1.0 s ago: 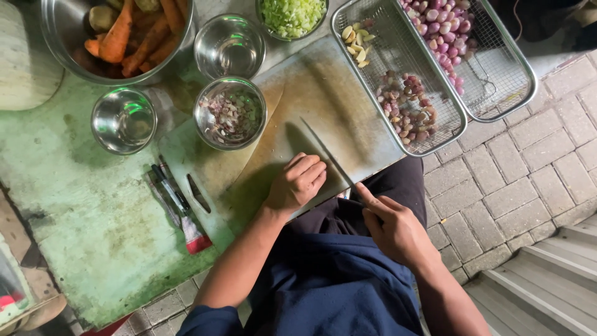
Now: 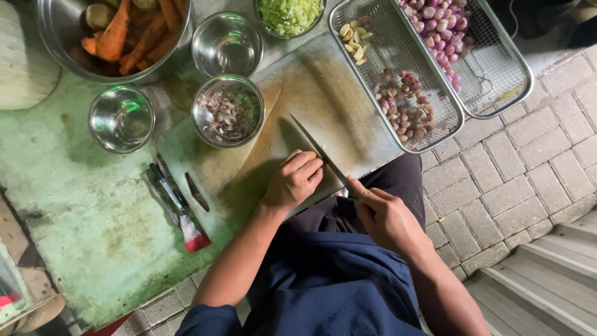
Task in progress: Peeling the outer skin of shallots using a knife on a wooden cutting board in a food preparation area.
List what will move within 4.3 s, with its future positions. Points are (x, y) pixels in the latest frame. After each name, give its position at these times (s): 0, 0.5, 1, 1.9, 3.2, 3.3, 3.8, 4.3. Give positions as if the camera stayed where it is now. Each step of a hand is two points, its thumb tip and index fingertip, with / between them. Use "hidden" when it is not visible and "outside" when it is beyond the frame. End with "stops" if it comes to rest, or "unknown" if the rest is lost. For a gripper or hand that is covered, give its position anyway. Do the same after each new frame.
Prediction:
chef's knife with black handle: (332, 167) (346, 187) (333, 172) (341, 186) (393, 211) (405, 216) (364, 211) (342, 207)
left hand: (317, 161)/(318, 169) (317, 161)/(318, 169) (316, 162)/(318, 169) (315, 161)/(315, 170) (331, 194)/(340, 153) (328, 190)/(335, 147) (321, 165)/(325, 146) (325, 170)/(328, 156)
right hand: (359, 206)/(349, 178) (375, 232)/(363, 203) (358, 210)/(348, 182) (363, 225)/(354, 195) (416, 244)/(401, 232) (429, 250)/(415, 238) (385, 239)/(380, 211) (359, 232)/(354, 204)

